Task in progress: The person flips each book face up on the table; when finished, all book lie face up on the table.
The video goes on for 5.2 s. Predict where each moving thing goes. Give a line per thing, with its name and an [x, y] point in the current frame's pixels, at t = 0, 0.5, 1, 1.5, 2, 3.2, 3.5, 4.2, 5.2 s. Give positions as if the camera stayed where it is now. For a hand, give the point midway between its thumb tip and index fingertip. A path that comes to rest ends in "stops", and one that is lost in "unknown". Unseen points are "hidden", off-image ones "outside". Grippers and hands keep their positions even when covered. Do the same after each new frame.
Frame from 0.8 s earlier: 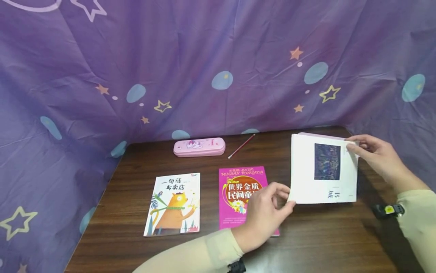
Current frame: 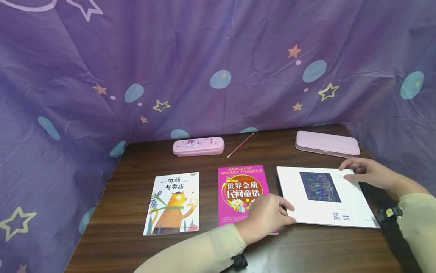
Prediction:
left hand: [300, 212] [302, 222] [301, 224] [292, 212] [282, 189] [283, 187] [283, 191] [284, 201] [299, 223]
right hand: [343, 172] [342, 174] [340, 176] [346, 183] [357, 198] [369, 213] [369, 208] [367, 193] [347, 175]

